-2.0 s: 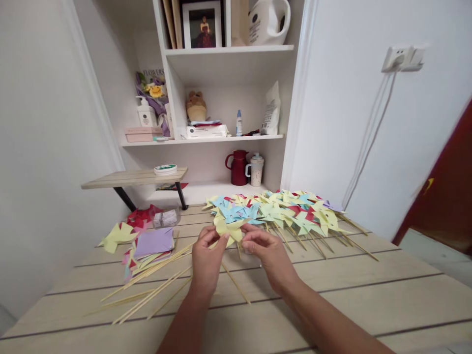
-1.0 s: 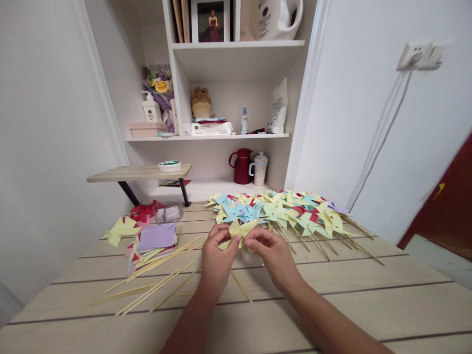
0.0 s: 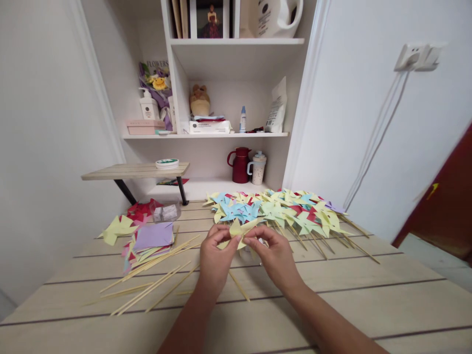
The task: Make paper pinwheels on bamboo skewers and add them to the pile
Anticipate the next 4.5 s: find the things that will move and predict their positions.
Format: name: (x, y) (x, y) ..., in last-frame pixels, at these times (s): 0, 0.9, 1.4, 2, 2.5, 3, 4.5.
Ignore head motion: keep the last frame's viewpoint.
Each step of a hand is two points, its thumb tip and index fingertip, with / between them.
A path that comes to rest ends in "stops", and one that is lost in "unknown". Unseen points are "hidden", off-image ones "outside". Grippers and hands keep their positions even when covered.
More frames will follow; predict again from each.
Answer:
yellow paper pinwheel: (239, 232) (239, 232) (240, 231) (240, 231) (241, 232) (241, 233) (249, 239)
right hand: (246, 238)/(247, 241) (246, 237)/(247, 242) (248, 237)/(248, 242) (247, 240)/(248, 243) (246, 239)/(250, 241) (248, 239)/(256, 210) (249, 236)/(248, 238)

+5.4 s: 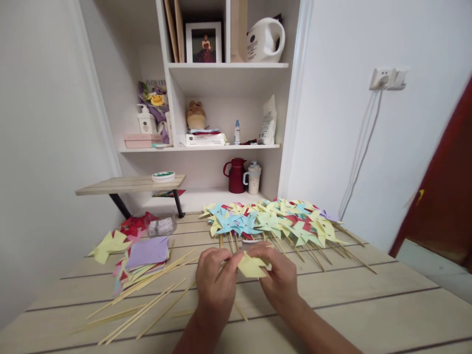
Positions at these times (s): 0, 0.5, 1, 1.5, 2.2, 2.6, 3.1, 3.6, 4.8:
yellow paper pinwheel: (251, 264) (252, 264) (242, 248) (239, 245) (252, 256) (255, 259) (255, 256) (244, 242) (255, 236)
left hand: (230, 258)/(245, 253) (233, 258)/(245, 256) (235, 251)/(240, 253) (235, 247)/(236, 251) (226, 257)/(243, 253) (228, 258)/(246, 255) (232, 259)/(245, 253) (237, 251)/(235, 239) (210, 246)/(215, 248)
right hand: (256, 259)/(247, 258) (259, 258)/(249, 258) (248, 251)/(246, 240) (242, 251)/(249, 225) (248, 259)/(249, 247) (247, 256)/(251, 255) (248, 254)/(249, 256) (248, 246)/(249, 236) (257, 246)/(258, 235)

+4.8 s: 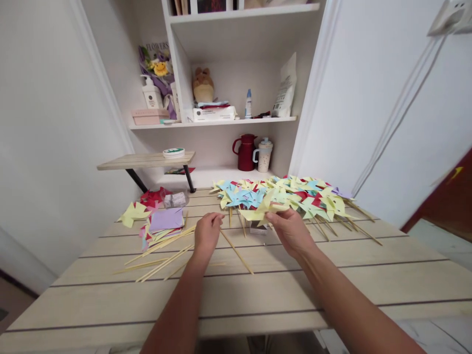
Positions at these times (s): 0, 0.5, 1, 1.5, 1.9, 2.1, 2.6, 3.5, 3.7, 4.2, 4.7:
yellow paper pinwheel: (264, 207) (270, 205) (272, 204) (274, 204) (273, 206) (270, 208) (279, 197) (276, 203) (280, 219) (277, 237) (274, 238)
bamboo skewer: hidden hidden hidden hidden (186, 229) (189, 226) (229, 225) (233, 218) (232, 216) (243, 222) (247, 225)
left hand: (220, 216)/(225, 218) (186, 221)/(192, 223) (167, 245)/(166, 253) (168, 244)/(170, 247) (177, 247)/(176, 252) (171, 247)/(176, 250) (222, 229)/(225, 234) (235, 221)/(242, 227) (229, 219)/(234, 220) (237, 227)/(245, 223) (241, 229)/(248, 226)
right hand: (266, 216)/(267, 206) (270, 212)/(268, 203) (272, 211)/(270, 203) (272, 212)/(271, 204) (272, 212)/(269, 205) (269, 214)/(267, 206) (279, 199)/(278, 202) (279, 205)/(280, 203) (273, 221)/(279, 219) (271, 231)/(270, 232) (267, 232)/(267, 234)

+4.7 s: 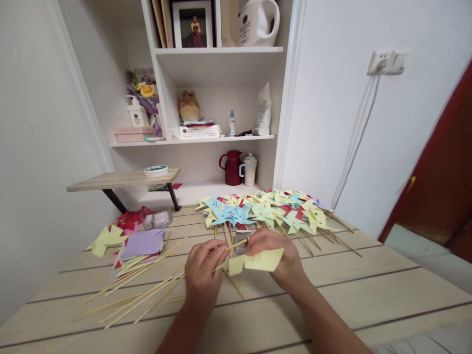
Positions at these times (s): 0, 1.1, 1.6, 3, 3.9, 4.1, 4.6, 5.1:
yellow paper pinwheel: (254, 262) (247, 262) (263, 241) (256, 260) stops
bamboo skewer: (229, 248) (216, 246) (199, 244) (232, 253) stops
left hand: (223, 252)/(230, 248) (217, 238)/(225, 241) (199, 235)/(200, 233) (221, 261)/(236, 252) (224, 258)/(237, 250) (223, 259)/(237, 250) stops
right hand: (248, 255)/(247, 257) (248, 255)/(246, 259) (260, 240)/(266, 237) (249, 254)/(249, 255) (251, 250)/(250, 254) stops

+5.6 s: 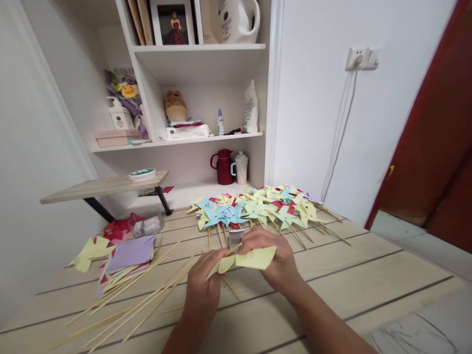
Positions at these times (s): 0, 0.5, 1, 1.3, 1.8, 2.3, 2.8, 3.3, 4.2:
left hand: (215, 266)/(230, 254) (215, 268)/(229, 253) (218, 266)/(231, 255) (218, 265)/(230, 254) (216, 268)/(230, 253) (228, 254)/(232, 242) (222, 259)/(228, 243) (224, 263)/(234, 248) (221, 265)/(233, 255)
right hand: (242, 251)/(240, 255) (243, 251)/(240, 255) (242, 250)/(240, 255) (242, 250)/(240, 255) (242, 250)/(241, 255) (239, 259)/(239, 266) (243, 248)/(241, 253) stops

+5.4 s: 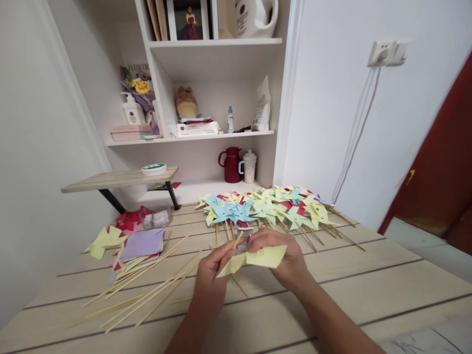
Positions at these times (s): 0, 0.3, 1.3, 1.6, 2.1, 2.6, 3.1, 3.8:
yellow paper pinwheel: (252, 260) (254, 257) (250, 256) (250, 255) (248, 254) (252, 254) (245, 279) (253, 263)
bamboo skewer: (236, 243) (242, 245) (243, 244) (244, 245) (244, 245) (229, 235) (225, 235) (244, 250)
left hand: (236, 251)/(240, 242) (237, 262)/(245, 244) (233, 263)/(243, 247) (232, 263)/(242, 247) (228, 264)/(243, 250) (229, 247)/(229, 232) (226, 242)/(230, 248) (233, 266)/(246, 247)
right hand: (252, 252)/(250, 255) (253, 248)/(252, 251) (251, 248)/(250, 252) (251, 248)/(249, 252) (249, 250)/(248, 253) (252, 250)/(253, 252) (242, 269)/(241, 279) (254, 253)/(250, 256)

